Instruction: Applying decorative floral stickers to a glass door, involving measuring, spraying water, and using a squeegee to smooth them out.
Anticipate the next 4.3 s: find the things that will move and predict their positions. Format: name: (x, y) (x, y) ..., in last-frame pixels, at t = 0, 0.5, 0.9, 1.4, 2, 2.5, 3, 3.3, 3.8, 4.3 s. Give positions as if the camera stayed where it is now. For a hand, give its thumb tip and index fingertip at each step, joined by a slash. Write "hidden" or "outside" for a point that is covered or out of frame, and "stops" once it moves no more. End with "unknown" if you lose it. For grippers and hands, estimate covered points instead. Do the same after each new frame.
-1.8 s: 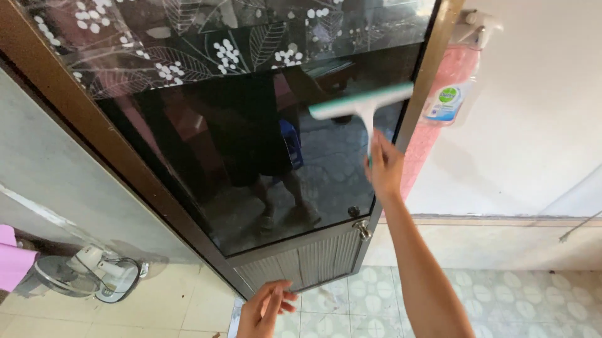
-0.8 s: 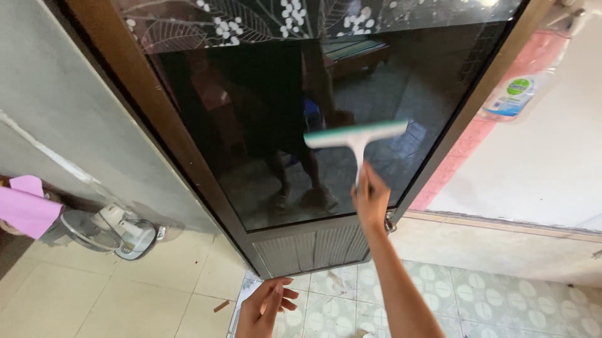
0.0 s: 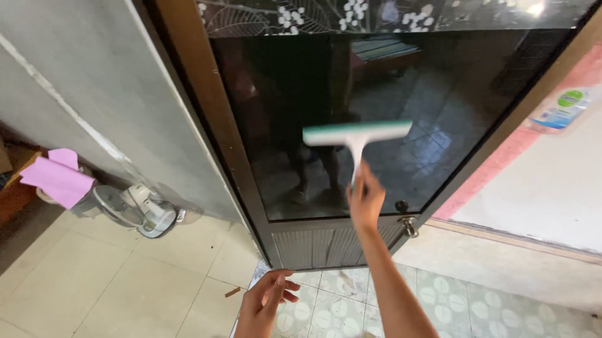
white and green squeegee: (357, 141) (340, 122) (322, 165) (298, 113) (302, 209) (380, 99) (371, 195) (370, 229) outside outside
left hand: (281, 279)/(296, 278) (273, 288)/(288, 287) (258, 299)/(274, 294) (243, 307)/(259, 300) (212, 316)/(229, 309) (231, 304)/(244, 297) (267, 315)/(277, 309) outside/(320, 335) outside unknown
right hand: (360, 175)/(359, 158) (344, 163)/(346, 144) (325, 196)/(328, 182) (299, 152)/(301, 129) (302, 230)/(304, 220) (377, 142)/(377, 122) (375, 218)/(375, 208) (389, 247)/(372, 247) outside outside

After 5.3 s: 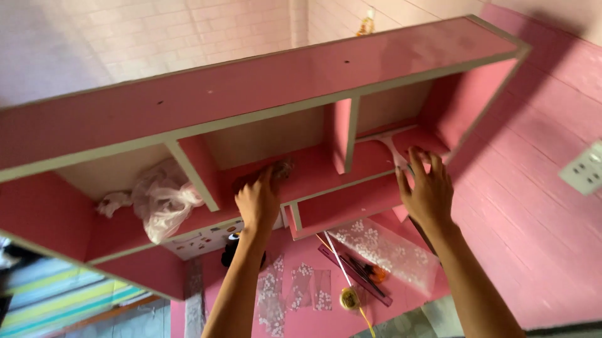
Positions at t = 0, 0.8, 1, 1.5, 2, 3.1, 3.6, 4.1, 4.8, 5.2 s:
folded brown plaid cloth: (268, 176) outside hidden hidden hidden outside hidden hidden outside (388, 326)
left hand: (276, 178)/(276, 167) outside unknown
right hand: (398, 173)/(408, 154) outside unknown

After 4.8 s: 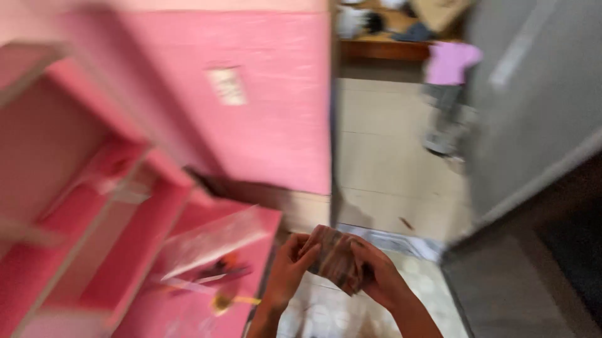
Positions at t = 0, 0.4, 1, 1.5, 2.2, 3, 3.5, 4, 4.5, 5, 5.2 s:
folded brown plaid cloth: (335, 257) (228, 296) outside outside outside outside hidden hidden hidden hidden hidden
yellow tape measure: (222, 302) (222, 302) (222, 302) (222, 302) (222, 302) (256, 300) (501, 317) outside outside outside outside
left hand: (318, 248)/(318, 246) (193, 313)/(180, 303) outside outside outside outside (344, 221)/(339, 204) outside outside outside outside
right hand: (351, 247)/(340, 244) (233, 286)/(234, 284) (48, 325)/(48, 295) outside outside/(213, 335) (256, 313)/(253, 286) (494, 337)/(490, 294) outside outside unknown

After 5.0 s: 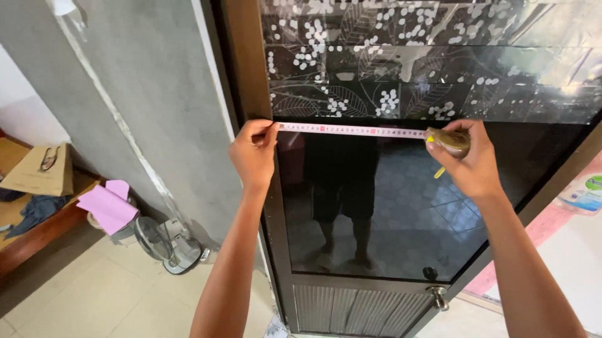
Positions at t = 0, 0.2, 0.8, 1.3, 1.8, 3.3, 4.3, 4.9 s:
yellow tape measure: (449, 142) (447, 139) (446, 135) (446, 134) (445, 135) (447, 136) (450, 137) (412, 243)
left hand: (275, 125)/(272, 125) (276, 121)/(270, 124) (275, 119)/(267, 124) (273, 118)/(265, 124) (272, 119)/(263, 125) (272, 119)/(265, 126) (274, 120)/(266, 127) (256, 272)/(262, 268)
right hand: (432, 144)/(449, 131) (430, 140)/(449, 129) (420, 138)/(444, 128) (419, 137)/(443, 126) (417, 136)/(440, 125) (419, 140)/(443, 127) (422, 139)/(445, 126) (401, 251)/(401, 235)

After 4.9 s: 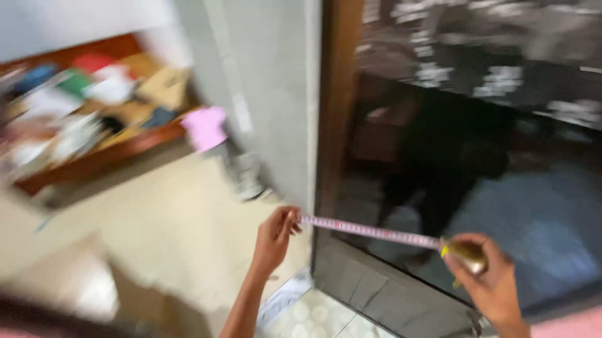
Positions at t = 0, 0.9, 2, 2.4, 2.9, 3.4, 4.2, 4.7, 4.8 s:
yellow tape measure: (465, 255) outside outside outside outside outside hidden hidden hidden
left hand: (290, 216)/(297, 215) outside outside outside outside outside unknown
right hand: (448, 258)/(455, 243) outside outside outside outside unknown

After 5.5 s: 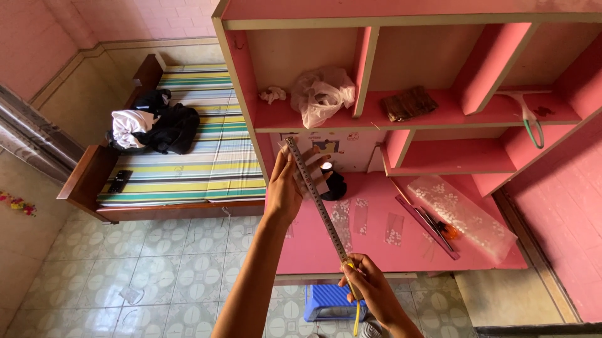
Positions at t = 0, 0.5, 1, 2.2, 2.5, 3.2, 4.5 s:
yellow tape measure: (354, 272) (360, 271) (435, 275) (517, 239) hidden hidden hidden
short floral sticker strip: (304, 169) (316, 169) (354, 239) outside outside hidden hidden
left hand: (292, 152)/(298, 137) (301, 154)/(308, 141) (337, 225)/(340, 222) outside outside unknown
right hand: (346, 265)/(342, 266) (351, 269)/(347, 268) (416, 280)/(427, 284) outside outside unknown

